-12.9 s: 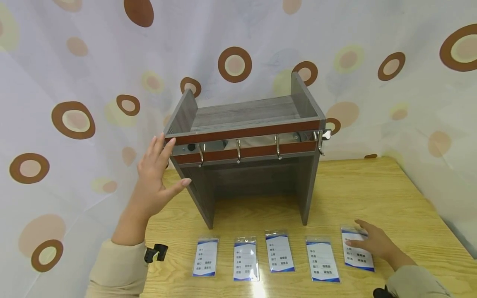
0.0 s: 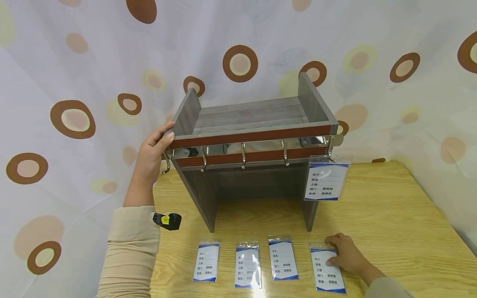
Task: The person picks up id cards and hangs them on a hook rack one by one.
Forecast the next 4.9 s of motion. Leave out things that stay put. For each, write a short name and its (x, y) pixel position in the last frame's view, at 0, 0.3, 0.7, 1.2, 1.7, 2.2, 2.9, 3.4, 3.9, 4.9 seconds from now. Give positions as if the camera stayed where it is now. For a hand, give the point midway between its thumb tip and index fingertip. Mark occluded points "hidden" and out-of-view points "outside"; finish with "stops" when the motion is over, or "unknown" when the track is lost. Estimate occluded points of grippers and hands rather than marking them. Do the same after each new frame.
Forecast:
blue and white ID card in clear sleeve: (327, 268) (327, 268) (326, 268) (326, 268) (328, 267) (328, 261) (321, 250) (318, 248) (309, 245) (294, 216)
right hand: (326, 248) (325, 248) (325, 248) (327, 249) (330, 246) (329, 235) (324, 224) (320, 224) (314, 221) (303, 192)

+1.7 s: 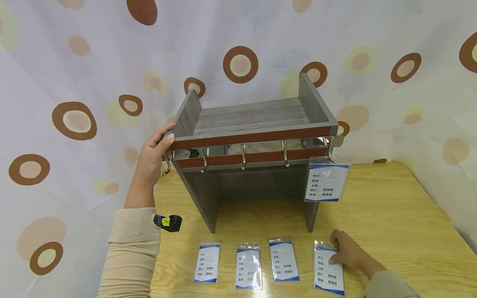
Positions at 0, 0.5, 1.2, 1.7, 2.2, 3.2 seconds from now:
blue and white ID card in clear sleeve: (329, 268) (329, 262) (322, 251) (318, 249) (310, 246) (294, 217)
right hand: (331, 247) (330, 236) (325, 225) (321, 225) (315, 222) (303, 193)

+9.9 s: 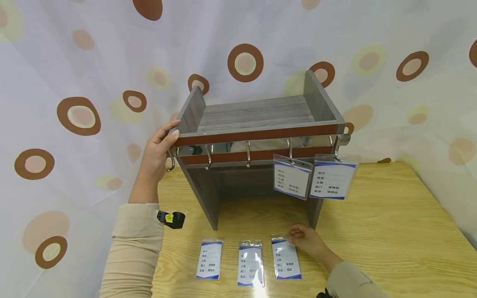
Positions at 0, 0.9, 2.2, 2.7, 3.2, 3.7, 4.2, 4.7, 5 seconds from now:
blue and white ID card in clear sleeve: (285, 257) (286, 257) (286, 260) (285, 260) (288, 253) (287, 248) (278, 242) (269, 236) (265, 229)
right hand: (291, 231) (290, 235) (290, 242) (291, 242) (292, 231) (291, 226) (283, 221) (278, 214) (274, 208)

